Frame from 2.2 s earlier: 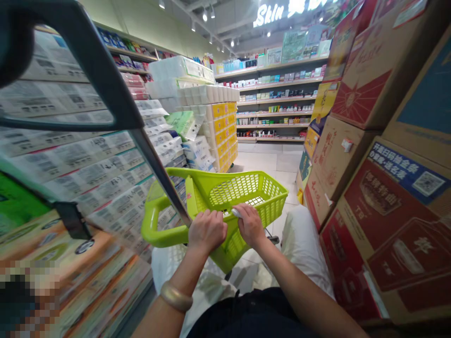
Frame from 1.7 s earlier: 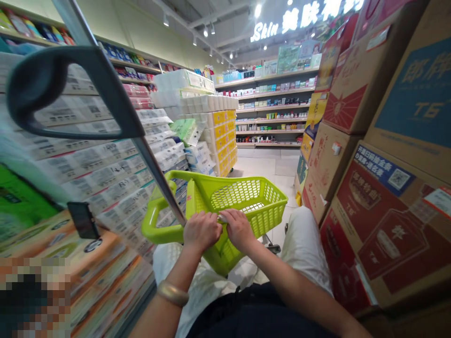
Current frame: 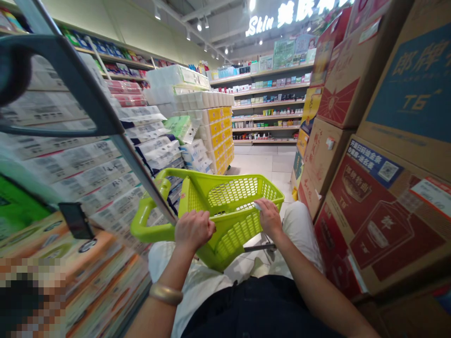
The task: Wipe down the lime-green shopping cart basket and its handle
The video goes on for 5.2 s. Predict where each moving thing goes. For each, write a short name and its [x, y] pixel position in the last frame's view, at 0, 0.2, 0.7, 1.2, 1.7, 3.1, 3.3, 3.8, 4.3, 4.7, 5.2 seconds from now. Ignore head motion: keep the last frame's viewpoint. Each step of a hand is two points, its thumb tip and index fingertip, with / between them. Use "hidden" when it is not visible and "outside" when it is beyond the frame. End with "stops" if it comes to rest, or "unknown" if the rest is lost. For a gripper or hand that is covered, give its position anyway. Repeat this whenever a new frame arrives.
small white wipe: [257, 206] [270, 202] [231, 215] [258, 207] [237, 214] [229, 227] [243, 220] [228, 223] [263, 214] [253, 218] [249, 213]
right hand: [263, 210]/[254, 202] [274, 208]/[267, 198] [238, 220]/[226, 211] [263, 211]/[254, 203] [244, 218]/[233, 209] [237, 228]/[226, 223] [250, 222]/[241, 217] [235, 226]/[225, 220] [267, 216]/[261, 210] [259, 220]/[250, 214] [252, 217]/[244, 208]

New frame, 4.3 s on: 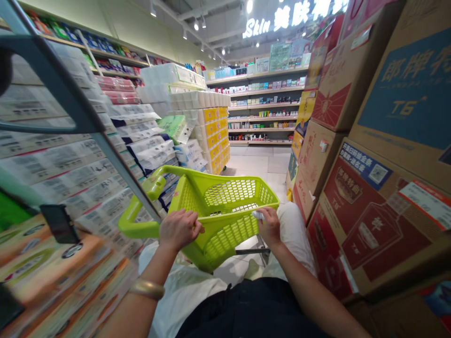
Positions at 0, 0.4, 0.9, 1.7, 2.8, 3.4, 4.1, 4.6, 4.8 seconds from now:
lime-green shopping cart: [209, 213] [209, 213] [209, 213] [210, 212] [203, 204] stops
small white wipe: [258, 216] [247, 220] [244, 215] [265, 216] [242, 221] [236, 224] [244, 226] [253, 225] [236, 226]
left hand: [196, 220]/[193, 226] [193, 220]/[192, 226] [193, 221]/[191, 226] [195, 213]/[193, 215] [212, 231]/[217, 214] [213, 231]/[217, 215] [212, 233]/[218, 217] [210, 234]/[216, 218] [210, 234]/[215, 219]
right hand: [262, 218]/[255, 212] [253, 222]/[245, 216] [247, 219]/[238, 210] [268, 220]/[262, 210] [250, 226]/[238, 217] [245, 228]/[233, 220] [251, 228]/[239, 221] [260, 230]/[248, 220] [243, 231]/[232, 218]

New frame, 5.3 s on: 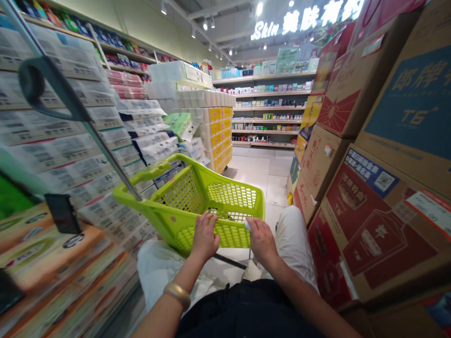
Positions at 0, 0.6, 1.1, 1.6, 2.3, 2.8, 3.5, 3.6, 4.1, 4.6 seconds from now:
lime-green shopping cart: [203, 204] [206, 205] [207, 206] [208, 205] [210, 203] [212, 205] [223, 200] [224, 199] [220, 199] [226, 200]
small white wipe: [247, 225] [249, 226] [224, 224] [244, 226] [251, 227] [256, 231] [257, 230] [254, 232] [249, 239] [237, 242]
left hand: [212, 234]/[218, 218] [215, 237]/[221, 219] [215, 238]/[222, 219] [217, 236]/[223, 217] [212, 228]/[221, 211] [222, 239]/[227, 213] [223, 228]/[231, 206] [221, 226]/[228, 206] [234, 253]/[236, 228] [233, 248]/[236, 228]
right hand: [254, 230]/[245, 218] [255, 231]/[246, 219] [231, 227]/[222, 217] [249, 230]/[240, 219] [261, 232]/[249, 221] [262, 236]/[252, 225] [265, 236]/[254, 222] [262, 238]/[250, 225] [257, 240]/[245, 232] [245, 248]/[231, 234]

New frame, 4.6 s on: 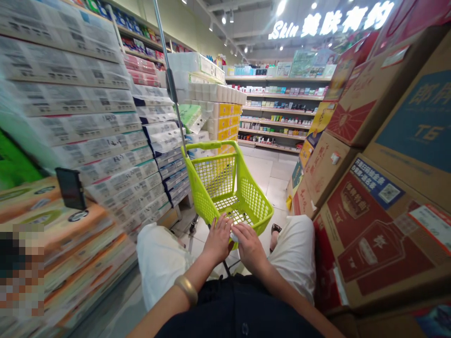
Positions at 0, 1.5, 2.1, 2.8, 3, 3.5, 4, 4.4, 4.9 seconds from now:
small white wipe: [235, 236] [259, 216] [256, 217] [258, 216] [229, 233] [236, 231] [249, 223] [257, 220] [237, 232]
right hand: [242, 242]/[229, 228] [263, 223]/[254, 212] [261, 223]/[252, 212] [260, 223]/[253, 211] [235, 238]/[224, 226] [241, 236]/[231, 224] [253, 228]/[246, 218] [260, 224]/[253, 214] [243, 235]/[233, 225]

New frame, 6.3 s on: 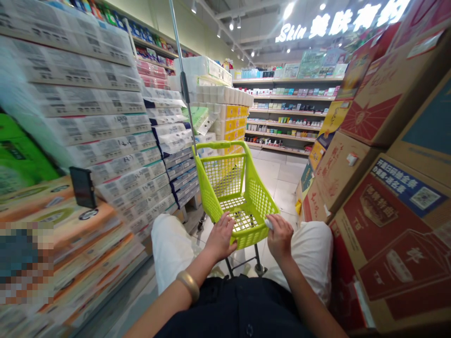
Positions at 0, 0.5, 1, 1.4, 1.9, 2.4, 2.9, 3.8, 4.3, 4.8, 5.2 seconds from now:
small white wipe: [269, 223] [246, 232] [242, 234] [271, 221] [266, 224] [244, 234] [240, 238] [272, 222] [246, 237] [241, 239] [274, 220]
right hand: [272, 229]/[264, 217] [254, 237]/[243, 225] [247, 242]/[236, 229] [275, 227]/[268, 215] [269, 229]/[261, 217] [251, 238]/[240, 227] [247, 244]/[235, 232] [276, 227]/[268, 216] [254, 239]/[241, 231] [248, 243]/[235, 232] [278, 227]/[271, 215]

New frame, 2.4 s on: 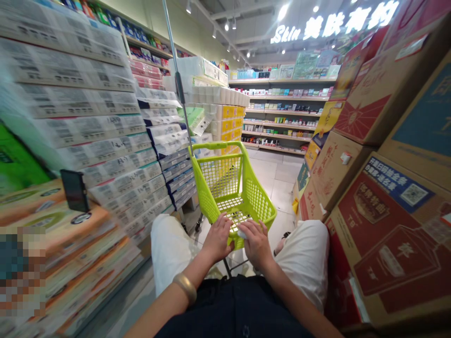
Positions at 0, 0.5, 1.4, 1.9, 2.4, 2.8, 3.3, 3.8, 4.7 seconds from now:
small white wipe: [242, 234] [238, 238] [270, 222] [244, 237] [238, 239] [272, 220] [258, 225] [237, 237] [266, 222]
right hand: [248, 238]/[237, 227] [245, 244]/[232, 232] [273, 227]/[265, 216] [252, 239]/[239, 231] [246, 243]/[233, 232] [276, 226]/[268, 215] [263, 230]/[253, 219] [244, 240]/[231, 232] [271, 226]/[261, 216]

